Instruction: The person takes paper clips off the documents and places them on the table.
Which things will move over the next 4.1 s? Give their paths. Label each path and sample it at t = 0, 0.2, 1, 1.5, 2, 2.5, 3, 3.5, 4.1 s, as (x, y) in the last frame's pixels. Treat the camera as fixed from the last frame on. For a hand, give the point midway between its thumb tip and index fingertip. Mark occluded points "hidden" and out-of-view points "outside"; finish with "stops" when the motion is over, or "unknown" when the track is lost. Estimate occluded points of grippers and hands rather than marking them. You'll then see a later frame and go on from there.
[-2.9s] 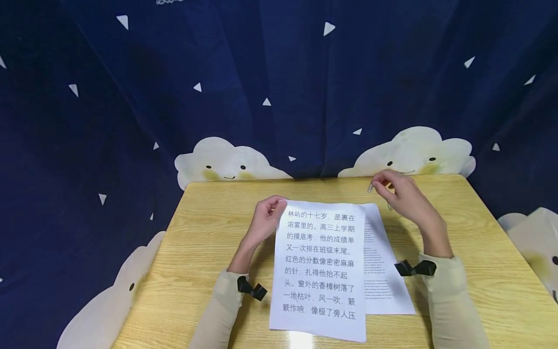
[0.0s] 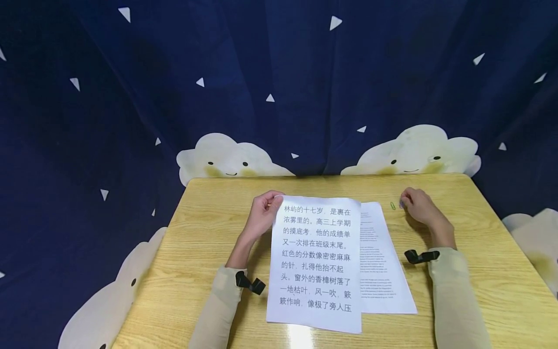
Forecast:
document with large Chinese text: (316, 262) (316, 262) (314, 261) (312, 257) (304, 250) (286, 250) (269, 249) stops
left hand: (287, 198) (287, 198) (286, 197) (284, 196) (275, 196) (260, 198) (246, 202) (252, 196) (302, 200)
right hand: (404, 198) (404, 199) (403, 199) (402, 198) (398, 192) (389, 208) (387, 216) stops

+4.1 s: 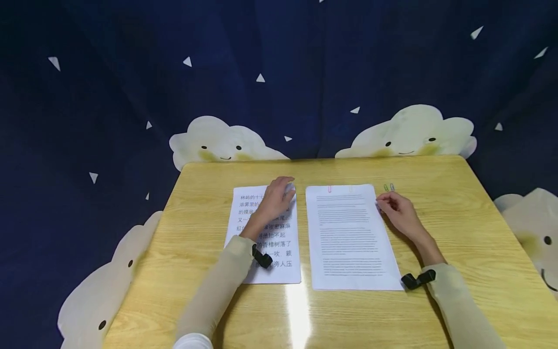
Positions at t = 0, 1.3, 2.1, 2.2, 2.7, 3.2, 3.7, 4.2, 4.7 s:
yellow paper clip: (351, 188) (352, 189) (353, 187) (353, 188) (358, 189) (361, 191) stops
left hand: (296, 184) (320, 191) stops
right hand: (379, 201) (377, 194) (362, 181) (362, 181) (362, 184) stops

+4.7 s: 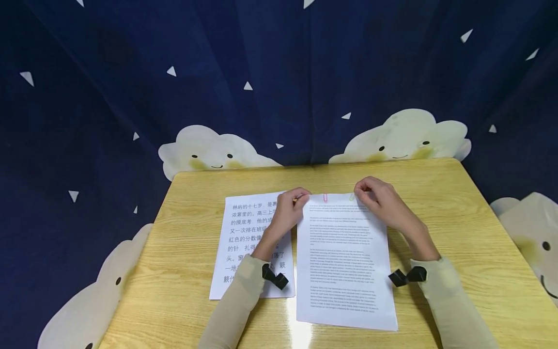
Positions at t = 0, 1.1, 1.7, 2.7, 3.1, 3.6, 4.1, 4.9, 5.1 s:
yellow paper clip: (357, 198) (357, 196) (361, 193) (370, 190) (382, 189) (387, 192) (387, 196) (386, 203) (385, 203)
right hand: (358, 192) (360, 190) (363, 188) (375, 184) (386, 181) (390, 184) (390, 187) (389, 199) (388, 200)

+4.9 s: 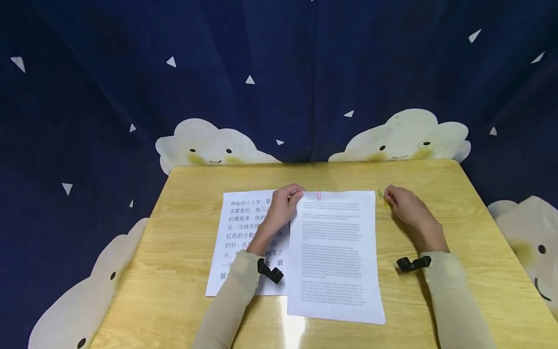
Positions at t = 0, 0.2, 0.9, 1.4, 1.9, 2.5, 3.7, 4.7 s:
document with small print: (335, 254) (335, 255) (335, 256) (335, 256) (335, 256) (338, 258) (346, 267) (348, 270)
pink paper clip: (318, 195) (319, 196) (319, 197) (319, 196) (319, 196) (323, 199) (334, 204) (337, 205)
left hand: (307, 193) (308, 194) (308, 195) (308, 194) (309, 195) (311, 196) (321, 200) (324, 200)
right hand: (389, 199) (388, 200) (387, 198) (386, 197) (384, 190) (372, 188) (344, 200) (340, 202)

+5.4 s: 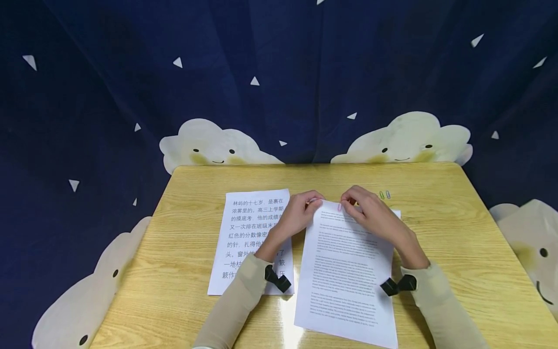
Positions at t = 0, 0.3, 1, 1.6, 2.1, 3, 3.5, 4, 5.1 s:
document with small print: (349, 270) (349, 271) (351, 271) (351, 268) (352, 267) (352, 268) (351, 266) (349, 262) (343, 247)
pink paper clip: (340, 207) (340, 206) (341, 206) (343, 204) (344, 204) (345, 201) (345, 199) (352, 195) (388, 184)
left hand: (327, 201) (327, 201) (326, 202) (326, 202) (326, 202) (325, 202) (325, 201) (321, 199) (310, 191)
right hand: (343, 204) (344, 204) (345, 203) (347, 202) (348, 202) (349, 199) (350, 198) (357, 194) (393, 181)

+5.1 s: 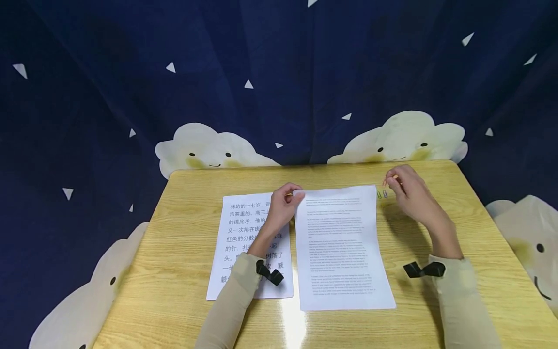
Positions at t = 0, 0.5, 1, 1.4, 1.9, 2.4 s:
pink paper clip: (385, 183) (391, 190) (391, 202) stops
right hand: (389, 180) (395, 186) (393, 199) stops

